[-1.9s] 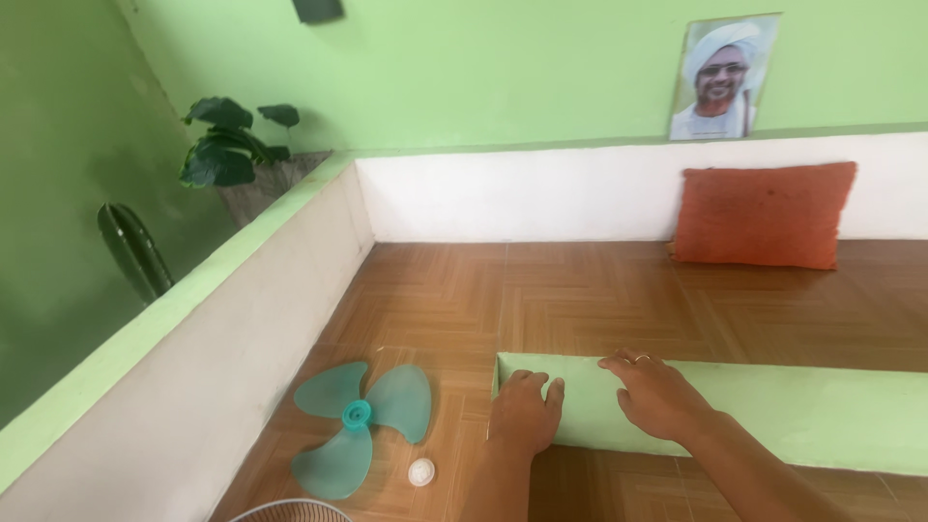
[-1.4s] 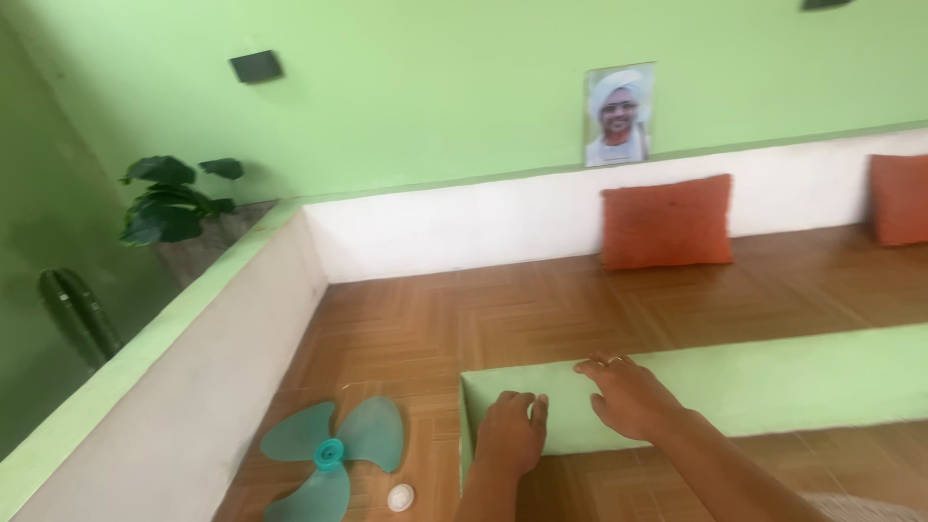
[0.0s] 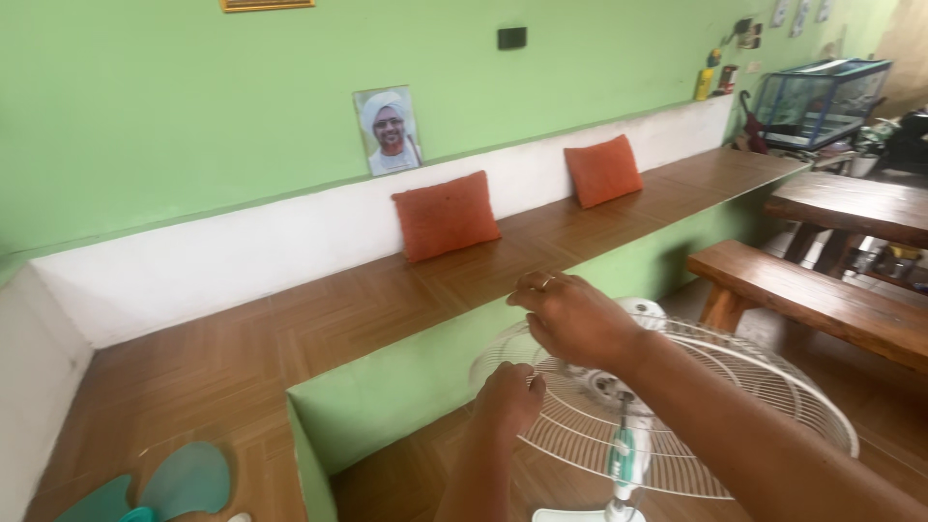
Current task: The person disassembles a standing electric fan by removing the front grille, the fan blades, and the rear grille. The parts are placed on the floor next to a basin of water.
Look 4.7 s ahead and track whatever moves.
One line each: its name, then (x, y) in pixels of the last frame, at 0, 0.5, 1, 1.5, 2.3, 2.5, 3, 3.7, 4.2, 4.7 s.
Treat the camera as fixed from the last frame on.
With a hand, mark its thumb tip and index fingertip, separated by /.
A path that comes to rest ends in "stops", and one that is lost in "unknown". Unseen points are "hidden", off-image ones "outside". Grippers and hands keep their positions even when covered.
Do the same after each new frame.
white star-shaped plastic lock nut: hidden hidden (631, 386) (631, 386) (649, 386) (655, 386) (644, 382) (651, 393) (642, 376) (644, 384)
left hand: (541, 377)/(528, 374) (605, 405)/(597, 404) (626, 428)/(603, 421) (620, 405)/(616, 417) (632, 425)/(644, 448) (625, 424)/(636, 438) (620, 395)/(625, 400) (625, 404)/(641, 421) (625, 384)/(619, 386) (631, 391)/(639, 393)
right hand: (536, 318)/(515, 300) (599, 372)/(589, 359) (656, 411)/(649, 400) (654, 409)/(660, 409) (635, 393)/(654, 404) (629, 401)/(668, 408) (677, 404)/(658, 398) (655, 404)/(664, 408) (656, 392)/(637, 389) (636, 386)/(654, 395)

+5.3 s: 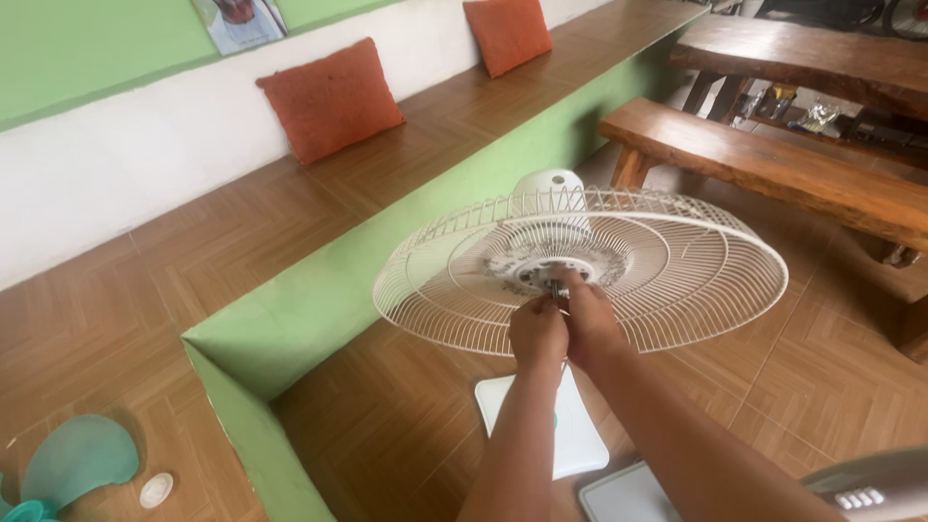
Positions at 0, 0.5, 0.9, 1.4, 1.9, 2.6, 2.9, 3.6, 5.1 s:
left hand: (547, 297)/(560, 302) (552, 319)/(564, 327) (553, 315)/(560, 322) (556, 317)/(563, 325) (555, 316)/(566, 321) (559, 324)/(567, 319) (559, 316)/(568, 323) (559, 313)/(565, 323) (554, 313)/(558, 323)
right hand: (560, 271)/(561, 279) (534, 278)/(574, 280) (571, 271)/(553, 286) (553, 272)/(571, 280) (574, 278)/(564, 283) (545, 283)/(576, 280) (571, 267)/(574, 282) (612, 276)/(571, 283) (603, 269)/(577, 285)

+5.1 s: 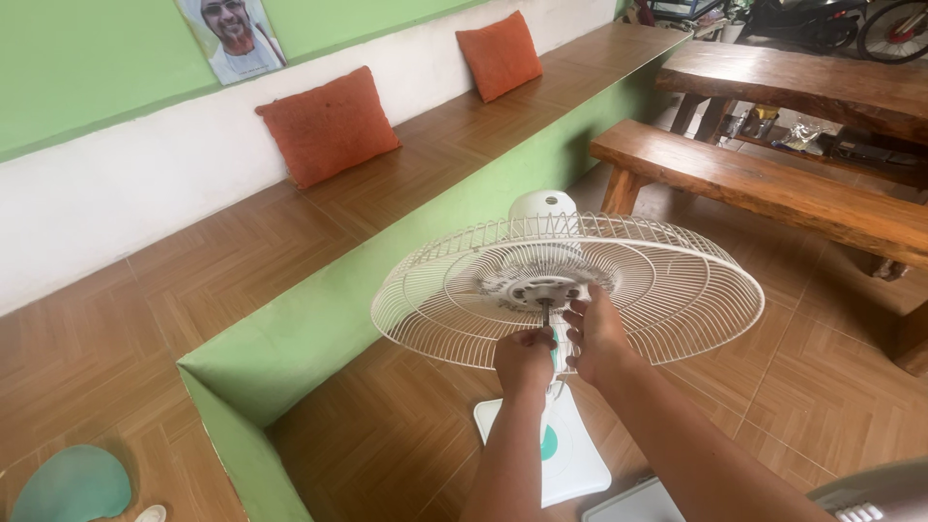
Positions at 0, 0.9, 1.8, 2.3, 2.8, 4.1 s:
white star-shaped plastic lock nut: (547, 296) (548, 295) (549, 295) (547, 297) (548, 299) (543, 321)
right hand: (595, 285)/(570, 302) (617, 290)/(602, 298) (619, 291)/(599, 294) (612, 298)/(587, 306) (579, 295)/(562, 306) (557, 314)/(550, 313)

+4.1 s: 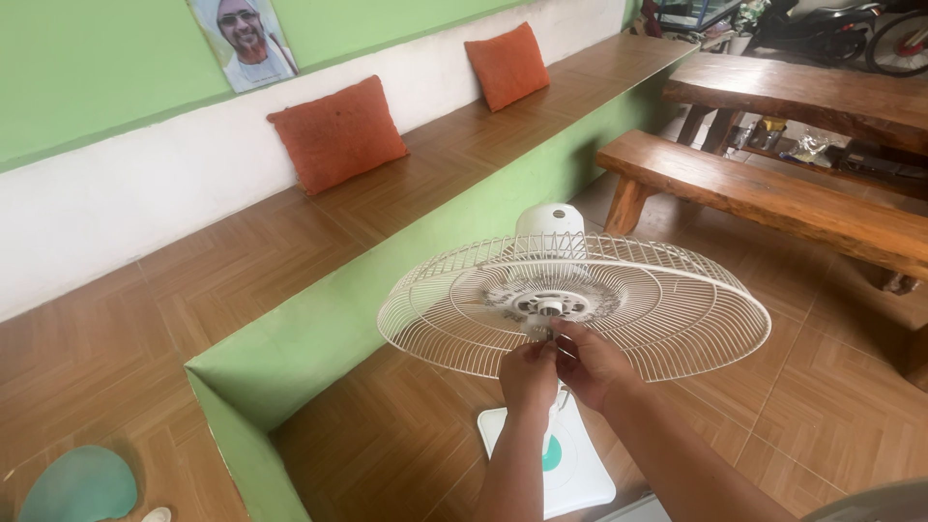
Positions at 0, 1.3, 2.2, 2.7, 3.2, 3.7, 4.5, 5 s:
white star-shaped plastic lock nut: (544, 328) (509, 391) (340, 428) (237, 482) (172, 512) (166, 505) outside outside
left hand: (552, 345)/(556, 344) (500, 412)/(489, 397) (334, 441)/(334, 442) (233, 495)/(242, 499) outside (168, 518)/outside outside outside
right hand: (558, 321)/(551, 321) (527, 372)/(521, 376) (359, 405)/(358, 411) (257, 471)/(258, 459) (186, 496)/(188, 488) (171, 492)/(168, 483) (216, 504)/(217, 507) (227, 513)/(225, 513)

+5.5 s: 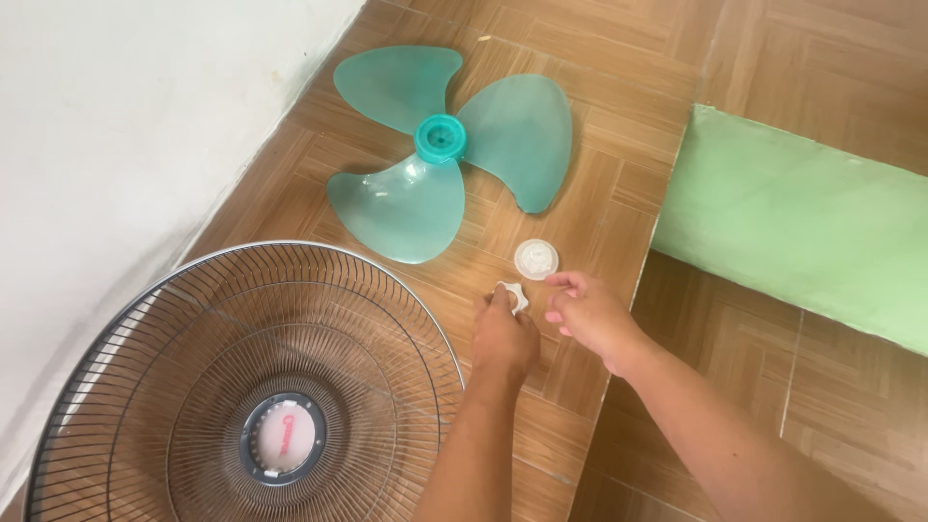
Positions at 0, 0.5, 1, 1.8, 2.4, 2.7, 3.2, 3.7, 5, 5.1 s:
white star-shaped plastic lock nut: (512, 297) hidden hidden (496, 323) stops
left hand: (519, 315)/(503, 286) (547, 283)/(528, 264) (587, 282)/(568, 276) outside/(805, 358) unknown
right hand: (554, 296)/(549, 283) (592, 279)/(577, 259) (656, 275)/(627, 241) outside unknown

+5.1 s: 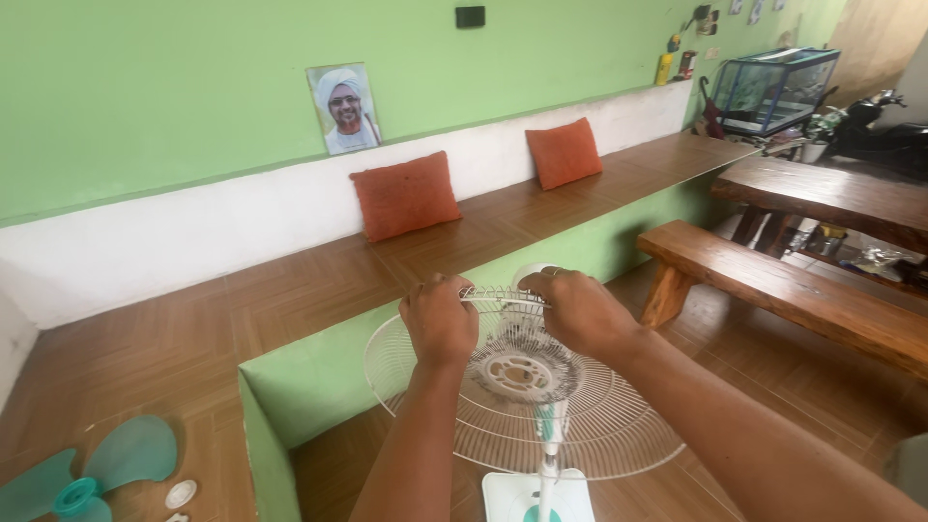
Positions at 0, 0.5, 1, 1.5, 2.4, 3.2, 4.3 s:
white wire rear fan grille: (519, 377) (487, 397) (432, 366) (379, 340) (305, 350) (262, 339) (170, 319)
left hand: (463, 304)/(468, 288) (386, 337)/(335, 296) (348, 403)/(292, 363) (244, 447)/(203, 405) (158, 452)/(122, 426) (133, 438)/(90, 425) (55, 401)/(22, 393)
right hand: (561, 309)/(524, 284) (505, 274)/(493, 264) (460, 230)/(466, 237) (480, 237)/(463, 230) (375, 246)/(381, 242) (331, 238)/(317, 226) (227, 230)/(218, 221)

